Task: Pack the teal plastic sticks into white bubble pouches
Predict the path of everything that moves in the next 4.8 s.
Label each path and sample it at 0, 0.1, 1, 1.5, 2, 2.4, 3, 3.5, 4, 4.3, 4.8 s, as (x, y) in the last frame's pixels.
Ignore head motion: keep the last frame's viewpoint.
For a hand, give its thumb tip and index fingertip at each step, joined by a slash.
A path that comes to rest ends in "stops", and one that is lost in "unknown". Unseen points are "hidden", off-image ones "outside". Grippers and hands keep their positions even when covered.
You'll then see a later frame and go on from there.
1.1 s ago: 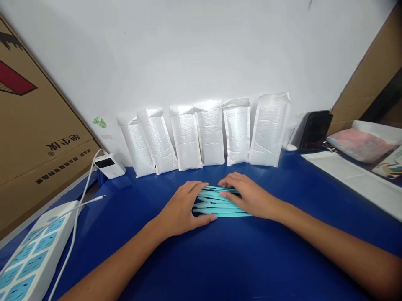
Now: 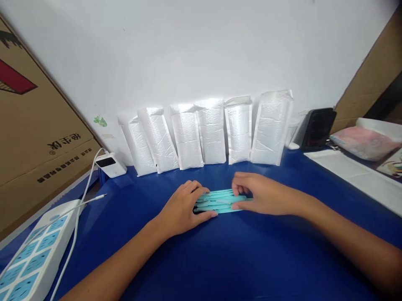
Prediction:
pile of teal plastic sticks: (220, 201) (221, 202) (215, 202) (220, 202) (220, 204) (219, 205) (223, 208) (223, 212) stops
white bubble pouch: (272, 129) (272, 129) (272, 129) (272, 129) (272, 129) (272, 129) (271, 133) (299, 106) (203, 160) (225, 179) (210, 173)
left hand: (217, 216)/(213, 195) (217, 216)/(213, 195) (217, 216)/(215, 195) (216, 215)/(213, 193) (216, 217)/(214, 196) (218, 225)/(215, 195) (219, 227)/(217, 194) (211, 202)/(210, 185) (213, 234)/(224, 210) (185, 188)/(191, 169) (182, 175)/(167, 145)
right hand: (233, 208)/(235, 199) (238, 210)/(242, 202) (220, 204)/(219, 205) (228, 214)/(224, 196) (225, 216)/(224, 202) (228, 224)/(220, 199) (267, 149)/(282, 151) (287, 134)/(301, 137) (219, 194)/(220, 186) (244, 171)/(233, 165) (230, 181)/(226, 175)

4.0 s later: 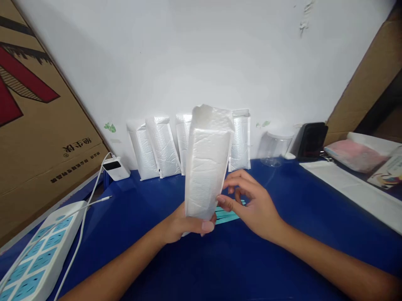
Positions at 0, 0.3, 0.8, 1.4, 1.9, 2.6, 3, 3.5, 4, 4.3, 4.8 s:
white bubble pouch: (207, 166) (225, 184) (212, 178) (204, 179) (201, 178) (201, 175) (201, 174) (199, 176) (179, 169) (170, 163) (175, 168)
bunch of teal plastic sticks: hidden hidden hidden hidden hidden hidden hidden hidden (228, 180) (224, 181) (216, 203)
left hand: (214, 232)/(224, 213) (188, 192)/(194, 174) (186, 179)/(172, 151) (192, 185)/(165, 149) (184, 181)/(186, 164) (191, 192)/(190, 155) (186, 183)/(193, 163) (190, 179)/(192, 171) (168, 167)/(170, 164) (156, 165)/(159, 163) (162, 168)/(166, 166)
right hand: (220, 197)/(220, 190) (242, 177)/(232, 171) (230, 186)/(226, 180) (231, 185)/(225, 182) (235, 194)/(233, 192) (230, 190)/(231, 189) (233, 193)/(231, 190) (231, 198)/(232, 202) (235, 173)/(253, 190) (236, 175)/(258, 189) (225, 192)/(240, 206)

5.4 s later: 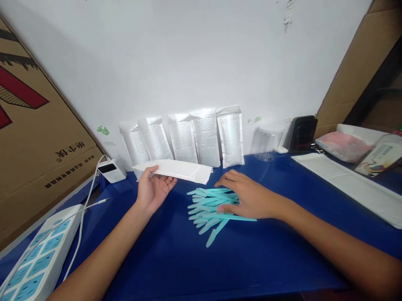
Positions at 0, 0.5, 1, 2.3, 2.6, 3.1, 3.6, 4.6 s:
white bubble pouch: (174, 171) (173, 170) (174, 171) (173, 167) (159, 158) (170, 171) (175, 168) (173, 167)
left hand: (160, 168)/(165, 165) (160, 168)/(165, 165) (160, 169)/(165, 167) (167, 163)/(171, 161) (150, 157)/(156, 156) (159, 164)/(166, 159) unknown
right hand: (220, 211)/(214, 187) (217, 229)/(207, 190) (215, 214)/(212, 198) (216, 186)/(223, 195) (222, 182)/(230, 195) (217, 194)/(210, 190) (212, 196)/(211, 200) (211, 193)/(213, 203)

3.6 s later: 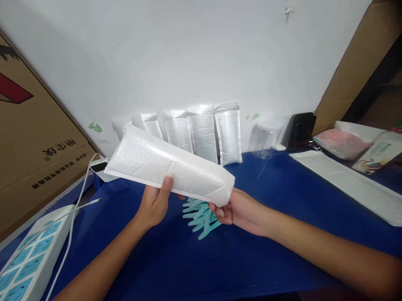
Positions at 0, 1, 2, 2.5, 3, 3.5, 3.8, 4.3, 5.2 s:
pile of teal plastic sticks: (204, 217) (204, 217) (204, 217) (204, 217) (212, 212) (212, 211) (206, 214) stops
white bubble pouch: (170, 167) (167, 166) (181, 173) (259, 179) (348, 186) stops
white bubble pouch: (228, 134) (228, 134) (228, 134) (228, 134) (228, 134) (227, 135) (228, 124) (237, 119) (210, 176)
right hand: (209, 195)/(207, 200) (207, 192)/(209, 203) (218, 190)/(213, 168) unknown

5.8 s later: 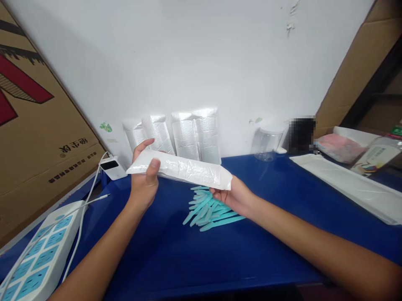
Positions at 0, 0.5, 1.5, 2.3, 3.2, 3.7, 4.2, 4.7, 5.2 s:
white bubble pouch: (182, 169) (184, 169) (186, 167) (162, 162) (168, 165) (180, 170) (181, 166) (170, 159) (168, 159)
bunch of teal plastic sticks: hidden hidden (232, 169) (218, 170) (214, 180) hidden hidden hidden hidden
bunch of teal plastic sticks: hidden hidden hidden hidden hidden hidden hidden (228, 182) (223, 173)
left hand: (159, 155)/(154, 142) (179, 169)/(164, 144) (177, 163)/(178, 164) (151, 161)/(155, 159) (158, 163)/(161, 162) (169, 165)/(172, 165) (173, 164)/(175, 158) (167, 169)/(166, 149) (174, 160)/(170, 157)
right hand: (214, 177)/(211, 174) (216, 181)/(216, 178) (226, 159)/(232, 173) (229, 161)/(236, 173) (229, 172)/(237, 180) (216, 179)/(216, 185) (217, 173)/(212, 174) (216, 174)/(219, 179) (218, 165)/(229, 178)

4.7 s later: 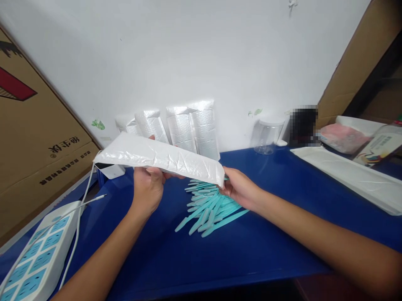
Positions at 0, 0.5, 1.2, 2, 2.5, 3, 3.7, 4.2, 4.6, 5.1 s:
white bubble pouch: (161, 157) (161, 157) (147, 165) (154, 171) (158, 171) (161, 167) (158, 164) (168, 159) (172, 163) (160, 160)
bunch of teal plastic sticks: (225, 178) (220, 169) (213, 180) (221, 172) (212, 185) hidden hidden hidden hidden hidden
left hand: (158, 168)/(159, 146) (167, 157)/(165, 154) (143, 163)/(142, 160) (150, 169)/(152, 167) (153, 171)/(155, 169) (156, 165)/(158, 162) (152, 163)/(154, 160) (167, 158)/(166, 154) (167, 158)/(164, 156) (150, 161)/(150, 157)
right hand: (214, 170)/(217, 176) (216, 161)/(227, 174) (217, 169)/(240, 175) (226, 160)/(250, 166) (214, 174)/(230, 186) (211, 177)/(207, 171) (211, 182)/(210, 184) (211, 170)/(205, 174) (205, 181)/(214, 184) (216, 186)/(218, 190)

